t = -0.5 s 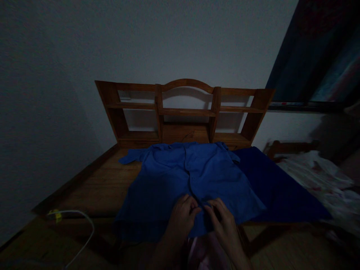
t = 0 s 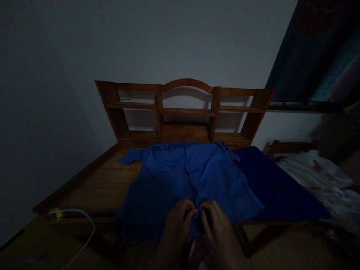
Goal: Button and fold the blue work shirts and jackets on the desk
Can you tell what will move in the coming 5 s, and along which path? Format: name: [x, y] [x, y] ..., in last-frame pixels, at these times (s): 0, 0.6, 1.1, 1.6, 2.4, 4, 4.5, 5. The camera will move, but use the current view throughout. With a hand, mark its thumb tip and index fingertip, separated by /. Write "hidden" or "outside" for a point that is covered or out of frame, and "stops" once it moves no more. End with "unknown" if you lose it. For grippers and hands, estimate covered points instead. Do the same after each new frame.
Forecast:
left hand: [194, 209]/[195, 211] [193, 208]/[196, 210] [193, 208]/[198, 208] [197, 204]/[198, 208] [192, 202]/[186, 197] [192, 207]/[192, 203] [192, 208]/[192, 203] [169, 228]/[172, 206]
right hand: [206, 214]/[200, 209] [204, 207]/[201, 210] [203, 208]/[202, 209] [203, 206]/[201, 207] [202, 211]/[196, 204] unknown

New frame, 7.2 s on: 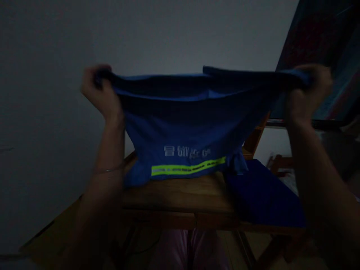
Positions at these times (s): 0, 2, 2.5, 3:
blue work shirt: [188, 124] [188, 183] [187, 176] [189, 160]
right hand: [294, 82]/[298, 73] [247, 186]/[247, 193] [246, 174]/[245, 175] [265, 120]/[266, 122]

